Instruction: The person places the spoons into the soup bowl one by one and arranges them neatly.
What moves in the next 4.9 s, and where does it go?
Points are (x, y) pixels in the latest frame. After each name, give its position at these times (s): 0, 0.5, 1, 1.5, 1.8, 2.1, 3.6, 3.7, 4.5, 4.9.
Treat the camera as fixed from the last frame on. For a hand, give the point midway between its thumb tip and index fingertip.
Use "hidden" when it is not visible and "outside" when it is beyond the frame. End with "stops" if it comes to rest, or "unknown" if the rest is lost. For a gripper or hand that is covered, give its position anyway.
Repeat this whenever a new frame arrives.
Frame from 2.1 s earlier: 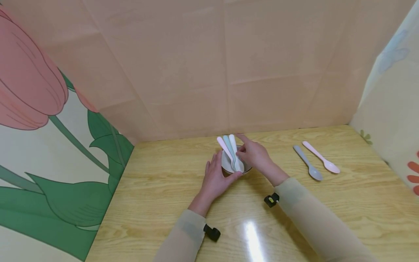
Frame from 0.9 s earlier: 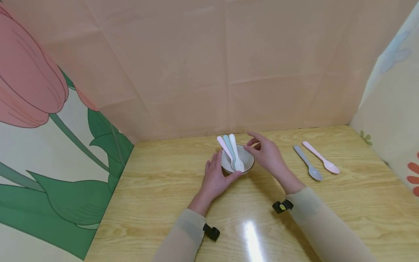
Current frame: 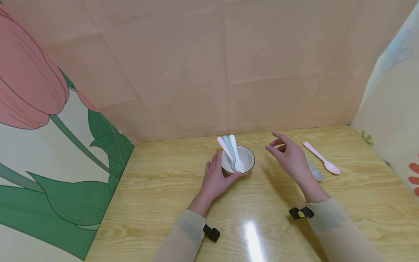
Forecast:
right hand: (277, 139) (294, 137) (305, 136) (312, 141) (314, 144) (316, 147) (315, 156) (315, 156) (313, 155) (310, 151)

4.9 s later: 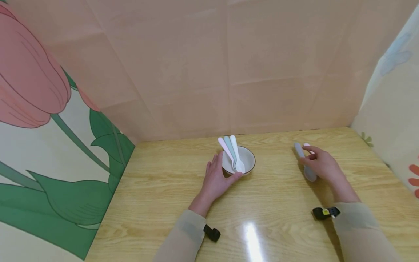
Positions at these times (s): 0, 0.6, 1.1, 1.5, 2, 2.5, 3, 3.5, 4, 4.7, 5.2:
gray plastic spoon: (304, 162) (300, 158) (292, 153) (285, 151) (275, 149) (265, 148) (256, 147) (249, 147) (244, 149) (241, 151) (240, 153)
right hand: (310, 152) (306, 147) (298, 142) (292, 139) (283, 138) (273, 136) (264, 135) (257, 135) (252, 136) (249, 140) (247, 141)

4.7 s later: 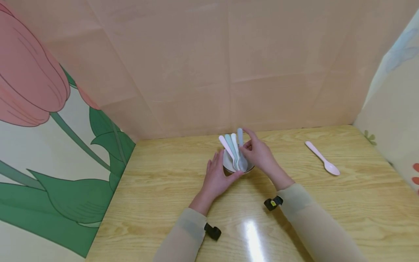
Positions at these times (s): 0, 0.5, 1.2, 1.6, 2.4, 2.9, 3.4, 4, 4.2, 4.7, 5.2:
right hand: (250, 138) (248, 139) (248, 141) (249, 142) (261, 140) (272, 138) (285, 136) (302, 133) (306, 133) (318, 134) (329, 136)

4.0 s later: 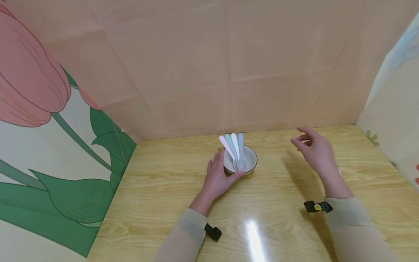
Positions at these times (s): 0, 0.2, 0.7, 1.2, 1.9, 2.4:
right hand: (302, 133) (307, 133) (319, 134) (330, 136) (333, 141) (333, 145)

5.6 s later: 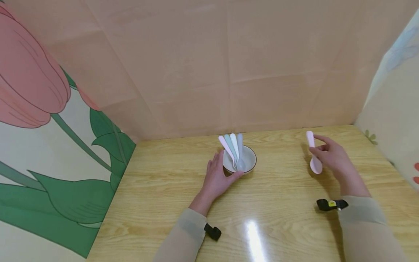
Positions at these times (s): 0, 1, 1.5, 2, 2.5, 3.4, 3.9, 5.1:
pink plastic spoon: (314, 153) (290, 147) (276, 145) (265, 144) (255, 144) (247, 148) (244, 151) (243, 153)
right hand: (321, 141) (297, 135) (284, 132) (275, 131) (267, 130) (257, 134) (254, 137) (253, 141)

